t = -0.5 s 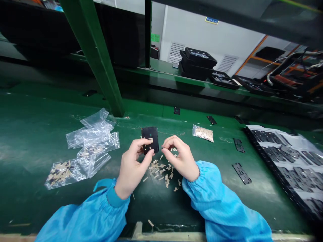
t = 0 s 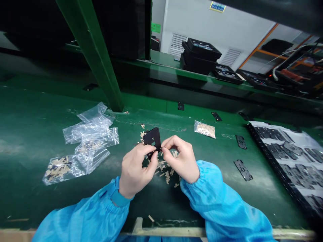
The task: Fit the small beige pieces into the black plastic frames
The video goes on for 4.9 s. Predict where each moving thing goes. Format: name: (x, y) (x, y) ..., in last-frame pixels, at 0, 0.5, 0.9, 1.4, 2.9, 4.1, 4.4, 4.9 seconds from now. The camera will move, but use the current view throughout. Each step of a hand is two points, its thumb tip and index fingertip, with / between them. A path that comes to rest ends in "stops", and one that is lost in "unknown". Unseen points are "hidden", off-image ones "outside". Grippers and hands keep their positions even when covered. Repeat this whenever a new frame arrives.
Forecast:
left hand: (154, 152)/(155, 150) (154, 152)/(155, 151) (153, 153)/(156, 152) (152, 153)/(154, 151) (148, 152)/(148, 148) (157, 151)/(155, 141) (158, 150)/(160, 142) (158, 150)/(161, 145)
right hand: (164, 149)/(167, 153) (164, 150)/(165, 154) (162, 150)/(164, 154) (165, 150)/(164, 155) (163, 155)/(166, 160) (162, 154)/(166, 160) (162, 153)/(165, 161) (162, 153)/(161, 158)

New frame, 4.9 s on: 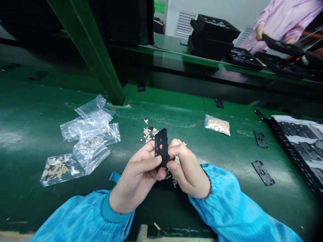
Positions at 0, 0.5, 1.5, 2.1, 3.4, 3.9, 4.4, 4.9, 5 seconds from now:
black plastic frame: (161, 148) (161, 146) (166, 158) (166, 153) hidden (211, 103) stops
left hand: (165, 155)/(167, 147) (165, 156)/(164, 145) (169, 164)/(167, 158) (170, 158)/(169, 155) (144, 130)/(141, 125) (151, 135)/(153, 135) (150, 136)/(154, 137) (153, 135)/(154, 133) (153, 135)/(155, 130)
right hand: (170, 163)/(169, 166) (153, 172)/(168, 166) (171, 173)/(174, 186) (170, 165)/(176, 179) (196, 108)/(198, 110) (156, 134)/(156, 132) (160, 132)/(163, 133) (159, 134)/(163, 135) (158, 134)/(162, 136)

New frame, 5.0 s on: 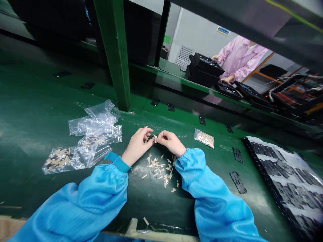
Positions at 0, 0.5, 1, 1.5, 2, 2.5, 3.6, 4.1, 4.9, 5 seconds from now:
small beige and amber piece: (155, 138) (165, 141) (164, 140) (163, 140) (162, 143) stops
left hand: (152, 139)/(154, 135) (157, 142)/(160, 138) (164, 144)/(163, 148) (162, 143)/(162, 146) (160, 145)/(161, 149) stops
right hand: (156, 139)/(159, 141) (165, 141)/(168, 143) (165, 142)/(167, 144) (165, 142)/(167, 144) (165, 143)/(163, 147) (165, 143)/(163, 147) (171, 148)/(166, 149) (167, 144)/(165, 148) stops

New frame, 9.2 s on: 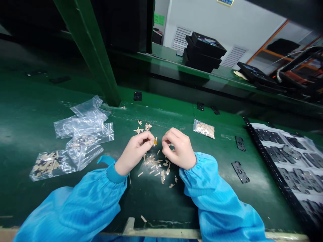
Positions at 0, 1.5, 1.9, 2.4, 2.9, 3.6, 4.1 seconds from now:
small beige and amber piece: (155, 142) (157, 146) (155, 145) (156, 146) (156, 146) (158, 148) (150, 143)
left hand: (152, 142)/(151, 147) (152, 147)/(152, 153) (151, 146)/(148, 152) (153, 146)/(150, 153) (153, 146)/(150, 153) (154, 147)/(151, 153) (150, 145)/(144, 150)
right hand: (164, 141)/(164, 146) (162, 145)/(159, 150) (162, 145)/(159, 148) (162, 144)/(160, 150) (161, 145)/(159, 150) (165, 144)/(162, 150) (160, 150)/(166, 157)

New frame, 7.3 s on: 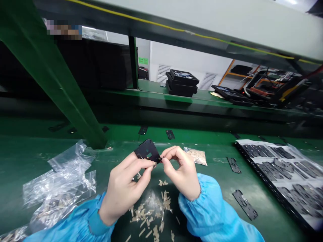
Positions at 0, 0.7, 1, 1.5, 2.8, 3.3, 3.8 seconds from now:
black plastic frame: (148, 153) (148, 154) (148, 154) (149, 156) (149, 162) (152, 160) (155, 162)
left hand: (147, 165)/(155, 166) (147, 166)/(154, 168) (147, 167)/(154, 169) (147, 168)/(153, 172) (144, 171)/(151, 177) stops
right hand: (164, 159)/(167, 164) (163, 162)/(164, 166) (162, 161)/(165, 164) (163, 162)/(166, 166) (162, 173)/(170, 178) (160, 174)/(165, 176) (162, 175)/(166, 178)

